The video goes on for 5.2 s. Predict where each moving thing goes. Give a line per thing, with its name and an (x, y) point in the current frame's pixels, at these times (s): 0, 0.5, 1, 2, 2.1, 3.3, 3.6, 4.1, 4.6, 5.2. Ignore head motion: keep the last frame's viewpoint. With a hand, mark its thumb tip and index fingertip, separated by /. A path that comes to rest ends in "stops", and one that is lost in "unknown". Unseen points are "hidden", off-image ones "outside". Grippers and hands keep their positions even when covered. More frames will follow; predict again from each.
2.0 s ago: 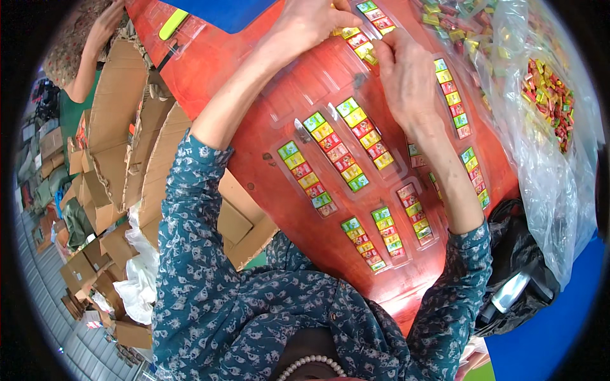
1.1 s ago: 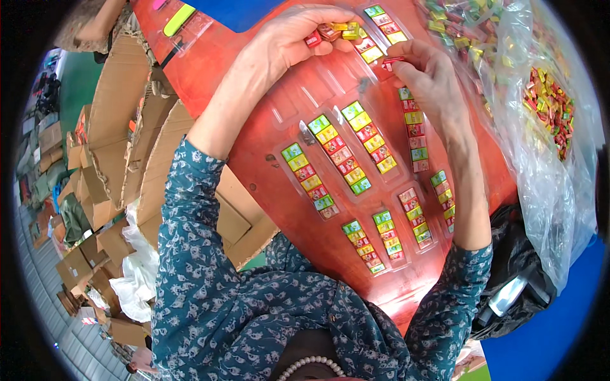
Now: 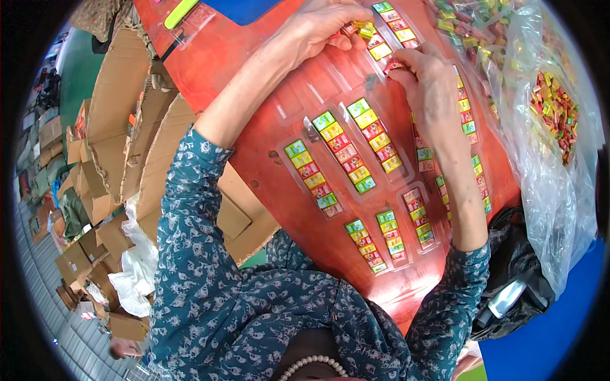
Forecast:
handful of small wrapped candies: (356, 30) (357, 29) (361, 31) (369, 1) (376, 3) (564, 129) (558, 128) (555, 130) (557, 140) (564, 141)
red wrapped candy: (394, 67) (384, 60) (383, 59) (389, 60) stops
left hand: (374, 10)/(372, 19) (373, 10)/(374, 20) (373, 10)/(374, 22) outside outside (577, 131)/(572, 133) (570, 127)/(566, 129) (568, 128)/(565, 131) (570, 124)/(569, 141) (578, 131)/(576, 136)
right hand: (410, 72)/(404, 58) (401, 71)/(397, 62) (398, 76)/(392, 62) (459, 64)/(445, 66) (472, 62)/(453, 65) (572, 145)/(575, 143) (569, 158)/(571, 151) (568, 166)/(570, 157) (574, 174)/(576, 158) (573, 160)/(573, 146)

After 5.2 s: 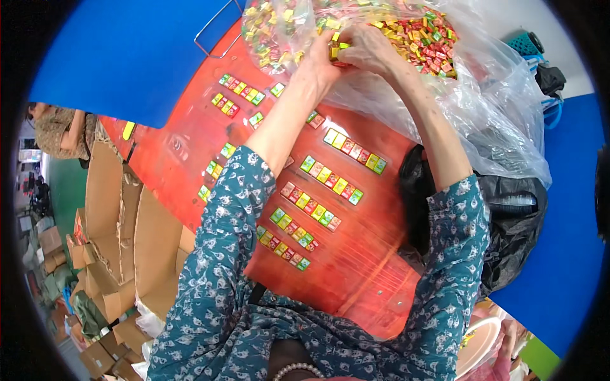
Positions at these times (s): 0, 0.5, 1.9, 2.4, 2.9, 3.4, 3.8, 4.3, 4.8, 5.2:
handful of small wrapped candies: (337, 50) (289, 89) (149, 209) (158, 194) (162, 191) (158, 193) (156, 194) (153, 185) (157, 178) (159, 179)
green wrapped candy: hidden hidden (139, 217) (147, 201) (151, 196) (132, 168) (165, 127) (158, 132) (151, 137) (145, 141)
left hand: (334, 28)/(351, 33) (262, 71)/(290, 66) (138, 198)/(148, 192) (148, 183)/(158, 177) (152, 177)/(158, 176) (150, 182)/(157, 177) (147, 183)/(156, 177) (144, 177)/(151, 168) (147, 170)/(154, 162) (151, 168)/(155, 160)
right hand: (342, 50)/(343, 43) (295, 64)/(287, 60) (192, 145)/(190, 142) (167, 164)/(170, 159) (154, 192)/(147, 189) (149, 162)/(147, 155) (175, 117)/(172, 113) (155, 141)/(157, 139) (146, 167)/(150, 162) (152, 175)/(156, 169)

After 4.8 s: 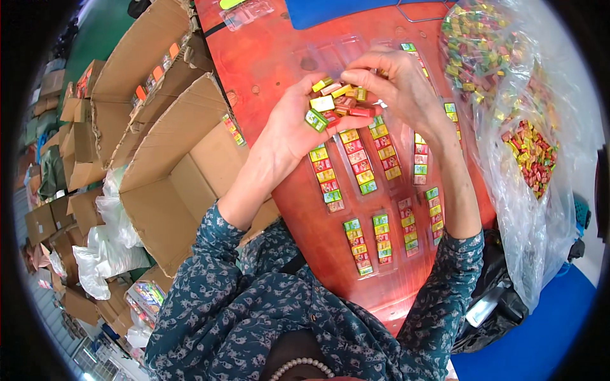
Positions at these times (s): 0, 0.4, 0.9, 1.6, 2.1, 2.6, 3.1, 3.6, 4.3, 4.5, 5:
handful of small wrapped candies: (334, 102) (334, 105) (328, 100) (327, 96) (312, 98) (314, 95) (308, 92) (302, 104) (246, 103) (252, 103) (273, 100)
pink wrapped candy: hidden hidden hidden (398, 45) (382, 41) (377, 40) (368, 42) (362, 47) stops
left hand: (318, 74)/(350, 79) (327, 76)/(352, 76) (320, 71)/(346, 74) (321, 66)/(351, 73) (308, 68)/(335, 75) (309, 67)/(334, 72) (302, 66)/(330, 69) (292, 75)/(317, 78) (243, 79)/(269, 74) (251, 80)/(276, 74) (269, 74)/(289, 78)
right hand: (351, 80)/(353, 76) (341, 95)/(348, 91) (335, 93)/(340, 84) (402, 45)/(402, 38) (392, 44)/(390, 36) (378, 43)/(388, 40) (373, 39)/(383, 35) (315, 87)/(317, 78) (341, 48)/(343, 44) (337, 49)/(339, 45) (295, 70)/(300, 70)

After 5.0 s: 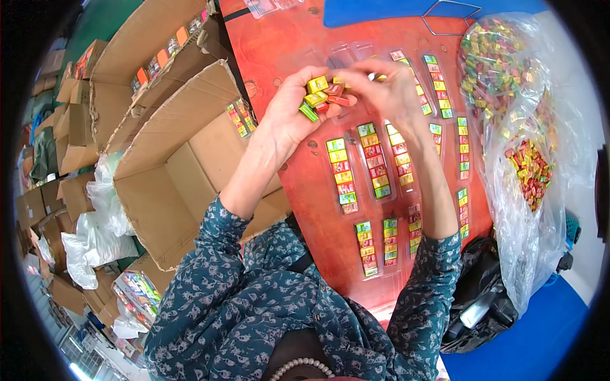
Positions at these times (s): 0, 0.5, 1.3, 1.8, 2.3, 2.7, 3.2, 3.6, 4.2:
handful of small wrapped candies: (321, 96) (339, 97) (334, 94) (339, 94) (333, 91) (336, 83) (344, 80) (336, 72) (356, 89)
yellow wrapped candy: hidden (367, 87) (390, 83) (393, 88) (396, 94) (393, 92) (392, 81) stops
red wrapped candy: hidden hidden (347, 85) (354, 91) (384, 75) stops
left hand: (321, 68)/(342, 76) (342, 68)/(364, 78) (332, 66)/(357, 75) (340, 64)/(362, 75) (332, 64)/(362, 73) (335, 58)/(364, 68) (345, 54)/(373, 63) (332, 49)/(351, 50) (351, 68)/(386, 66)
right hand: (352, 70)/(352, 70) (383, 79)/(378, 73) (399, 82)/(396, 75) (373, 87)/(372, 79) (393, 70)/(396, 63) (400, 92)/(402, 83) (398, 87)/(401, 79) (354, 93)/(357, 81) (365, 120)/(353, 98)

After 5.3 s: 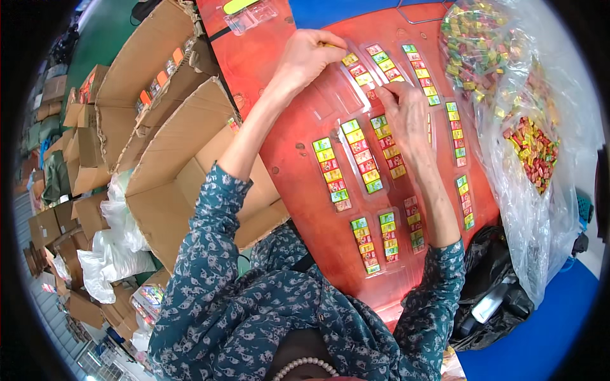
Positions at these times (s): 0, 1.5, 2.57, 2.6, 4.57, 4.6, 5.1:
handful of small wrapped candies: (325, 45) hidden (344, 44) (338, 41) (304, 46) (301, 46) (306, 45)
red wrapped candy: (373, 93) (368, 82) stops
pink wrapped candy: hidden hidden hidden hidden (348, 28) (350, 30) (346, 47)
yellow wrapped candy: hidden hidden (409, 96) (409, 96) (379, 32) (379, 32) hidden
left hand: (342, 51)/(344, 48) (348, 52)/(345, 47) (358, 35)/(358, 36) (354, 28)/(358, 35) (307, 30)/(330, 34) (305, 31)/(328, 34) (312, 30)/(327, 32)
right hand: (383, 90)/(386, 87) (374, 81)/(374, 75) (401, 81)/(396, 71) (404, 81)/(398, 69) (349, 39)/(353, 33) (354, 37)/(358, 32) (359, 44)/(356, 37)

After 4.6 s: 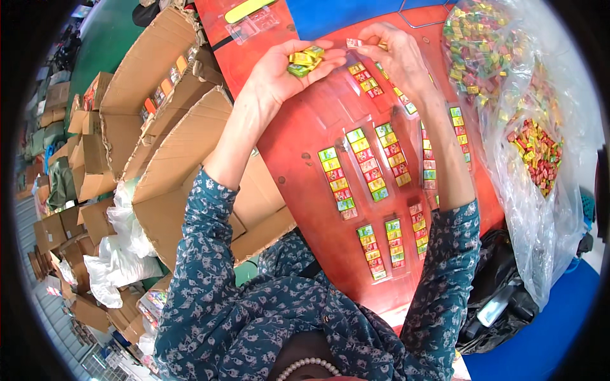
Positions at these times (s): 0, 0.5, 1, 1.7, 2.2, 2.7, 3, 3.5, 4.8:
handful of small wrapped candies: (305, 60) (311, 59) (316, 59) (349, 45) (352, 50) (356, 58) (352, 47) (356, 47) (391, 55)
pink wrapped candy: (354, 44) (350, 60) (355, 62) (366, 54) (366, 54) (366, 54) (366, 54) (366, 54) hidden
yellow wrapped candy: (382, 45) hidden hidden (397, 54) (388, 58) (382, 57) (400, 80) (397, 92) (484, 106)
left hand: (309, 45)/(331, 47) (316, 44)/(330, 45) (329, 40)/(335, 45) (358, 53)/(350, 46) (360, 56)/(354, 49) (361, 65)/(361, 60) (360, 54)/(357, 47) (360, 54)/(354, 45) (402, 37)/(408, 49)
right hand: (357, 51)/(362, 45) (362, 56)/(360, 49) (364, 57)/(365, 50) (399, 47)/(392, 47) (387, 56)/(387, 50) (387, 56)/(388, 49) (405, 78)/(401, 73) (403, 88)/(398, 83) (492, 89)/(482, 79)

